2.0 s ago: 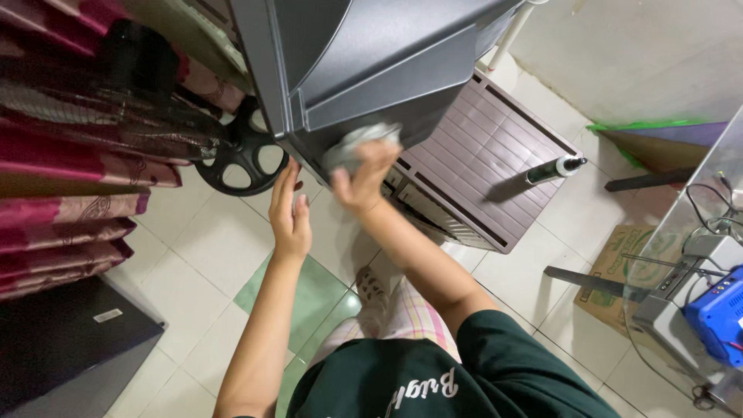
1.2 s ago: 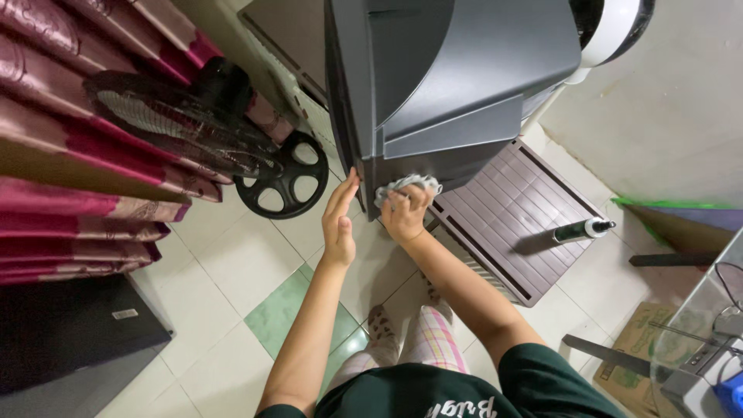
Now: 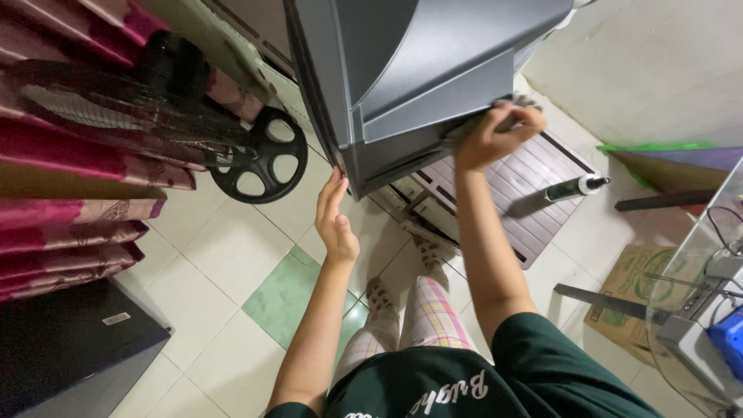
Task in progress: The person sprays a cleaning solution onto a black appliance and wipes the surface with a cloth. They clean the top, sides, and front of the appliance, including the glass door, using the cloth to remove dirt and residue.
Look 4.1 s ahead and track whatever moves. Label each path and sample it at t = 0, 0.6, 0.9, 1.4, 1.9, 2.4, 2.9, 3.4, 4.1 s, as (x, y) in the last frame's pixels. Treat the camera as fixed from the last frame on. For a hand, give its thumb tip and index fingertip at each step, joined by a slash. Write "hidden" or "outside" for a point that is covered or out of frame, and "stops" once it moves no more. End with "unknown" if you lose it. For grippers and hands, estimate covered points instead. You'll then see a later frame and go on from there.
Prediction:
gray cleaning cloth: (488, 118) (490, 132) (385, 173) (402, 171) (434, 165) (425, 175) (483, 109) (384, 138) (475, 64)
dark gray CRT television: (412, 60) (412, 60) (412, 60) (412, 60) (412, 60) (412, 60) (412, 60) (415, 60) (370, 35)
left hand: (339, 218)/(345, 178) (341, 210)/(345, 180) (335, 219)/(342, 184) (342, 224)/(348, 191) (348, 222)/(346, 189) (345, 228)/(338, 190) (360, 186)/(316, 155) (339, 161)/(314, 135) (229, 120)/(202, 94)
right hand: (506, 109)/(513, 116) (487, 130)/(494, 132) (356, 188)/(363, 188) (392, 181)/(407, 172) (455, 151)/(463, 150) (452, 153)/(449, 152) (495, 81)/(515, 74) (364, 161)/(369, 141) (484, 49)/(500, 32)

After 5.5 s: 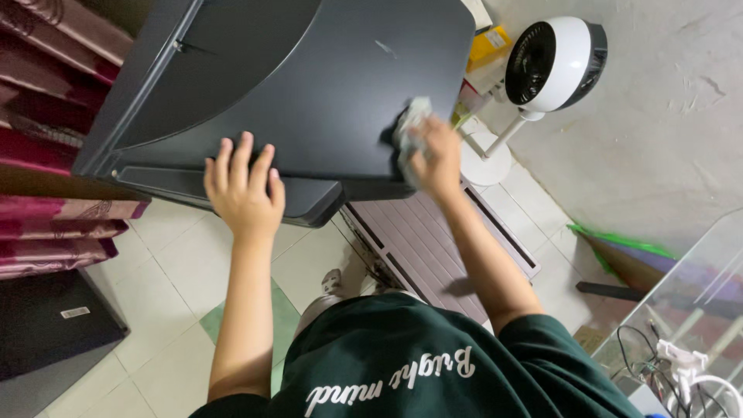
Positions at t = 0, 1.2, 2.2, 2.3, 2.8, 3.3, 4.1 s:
gray cleaning cloth: (411, 137) (344, 210) (312, 238) (311, 246) (318, 229) (358, 206) (430, 169)
left hand: (275, 167)/(271, 147) (273, 244)/(279, 242) (260, 263)/(262, 254) (259, 264)/(260, 254) (256, 257)/(252, 238) (266, 252)/(268, 235) (318, 241)/(322, 228)
right hand: (416, 150)/(413, 127) (346, 219)/(350, 207) (310, 240)/(313, 221) (314, 242)/(316, 228) (332, 217)/(345, 208) (395, 194)/(380, 183) (442, 163)/(439, 155)

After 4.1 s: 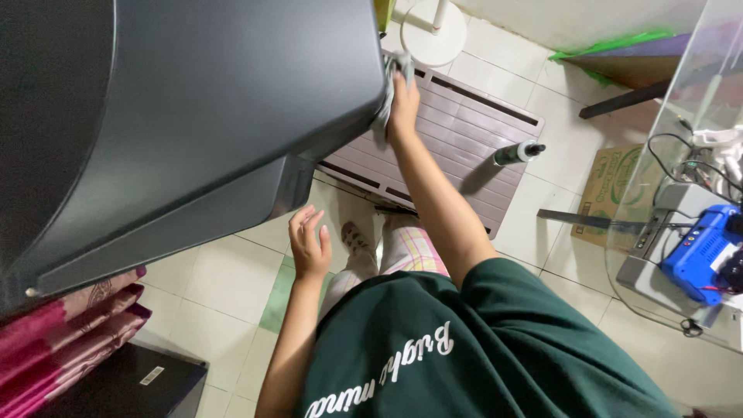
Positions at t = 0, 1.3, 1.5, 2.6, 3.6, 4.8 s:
gray cleaning cloth: (391, 91) (473, 118) (446, 92) (300, 78) (275, 129) (94, 209)
dark green spray bottle: (517, 153) (509, 135) (519, 102) (434, 68) outside (398, 112)
left hand: (325, 227)/(321, 213) (469, 124)/(473, 88) (440, 104)/(442, 61) (293, 85)/(259, 52) (262, 129)/(220, 96) (79, 215)/(12, 177)
right hand: (400, 77)/(393, 71) (509, 126)/(533, 112) (547, 78)/(580, 62) (418, 41)/(432, 5) outside (396, 61)/(423, 24)

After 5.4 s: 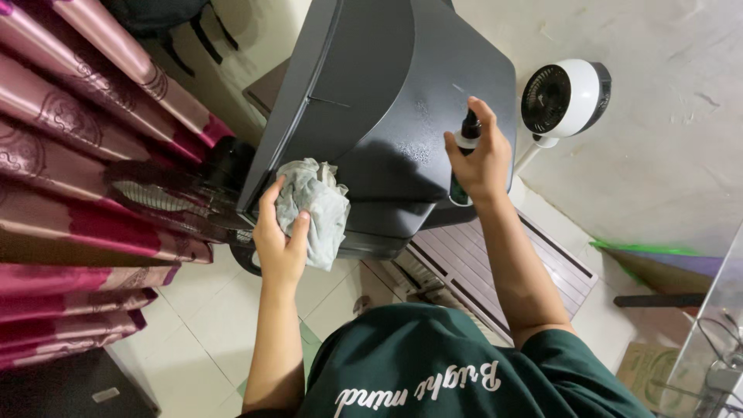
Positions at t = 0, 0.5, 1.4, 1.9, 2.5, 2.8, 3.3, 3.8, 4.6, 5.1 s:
gray cleaning cloth: (311, 210) (397, 203) (477, 235) (479, 221) (475, 157) (411, 174) (406, 151) (447, 121) (378, 79) (336, 122)
dark green spray bottle: (466, 157) (537, 210) (524, 257) (548, 265) (548, 265) (548, 265) (548, 265) (548, 265) hidden hidden
left hand: (305, 210)/(282, 178) (391, 203)/(378, 172) (470, 228)/(467, 205) (474, 217)/(469, 194) (385, 208)/(381, 192) (322, 210)/(317, 200) (323, 221)/(331, 214) (273, 215)/(273, 208) (273, 160)/(256, 138) (269, 171)/(259, 147)
right hand: (447, 136)/(474, 103) (509, 191)/(533, 168) (508, 260)/(525, 245) (537, 246)/(543, 230) (465, 153)/(479, 131) (415, 205)/(411, 176) (391, 176)/(399, 151) (440, 103)/(455, 90) (363, 63)/(368, 53) (321, 103)/(325, 98)

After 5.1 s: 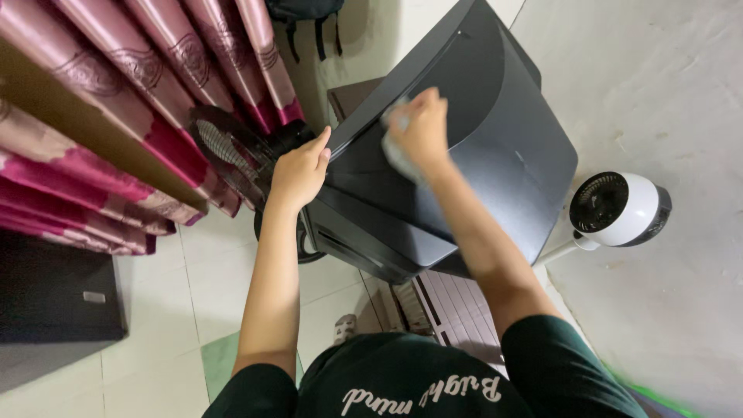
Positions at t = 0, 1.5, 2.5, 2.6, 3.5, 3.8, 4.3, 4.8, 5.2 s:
gray cleaning cloth: (401, 139) (362, 166) (372, 152) (359, 151) (406, 155) (429, 106) (477, 167) (351, 174) (379, 218)
left hand: (327, 149)/(328, 126) (309, 121)/(321, 122) (334, 164)/(330, 138) (331, 168)/(331, 143) (373, 174)/(356, 137) (388, 175)/(379, 143) (335, 166)/(335, 143) (292, 177)/(291, 141) (288, 170)/(284, 137)
right hand: (396, 118)/(402, 116) (338, 191)/(325, 170) (368, 158)/(361, 136) (357, 159)/(344, 134) (401, 158)/(399, 140) (424, 90)/(426, 80) (477, 160)/(488, 153) (336, 198)/(325, 175) (373, 239)/(364, 215)

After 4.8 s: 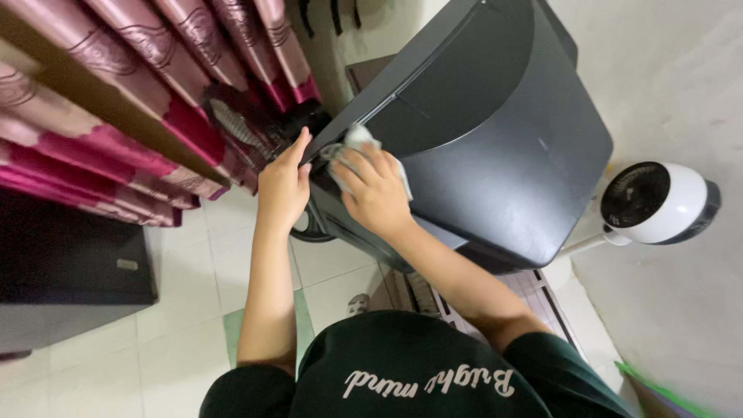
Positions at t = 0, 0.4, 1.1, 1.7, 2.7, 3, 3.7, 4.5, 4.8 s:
gray cleaning cloth: (366, 160) (393, 207) (401, 227) (423, 192) (527, 225) (450, 181) (452, 164) (449, 192) (519, 175)
left hand: (306, 162)/(305, 125) (301, 155)/(297, 120) (311, 169)/(308, 148) (392, 180)/(403, 160) (404, 174)/(411, 150) (403, 169)/(415, 149) (411, 154)/(421, 141) (384, 160)/(403, 137) (373, 177)/(383, 156)
right hand: (349, 185)/(338, 161) (387, 228)/(377, 204) (394, 243)/(389, 220) (418, 219)/(415, 191) (528, 208)/(555, 201) (439, 202)/(454, 180) (438, 187)/(446, 166) (435, 213)/(442, 189) (523, 158)/(538, 152)

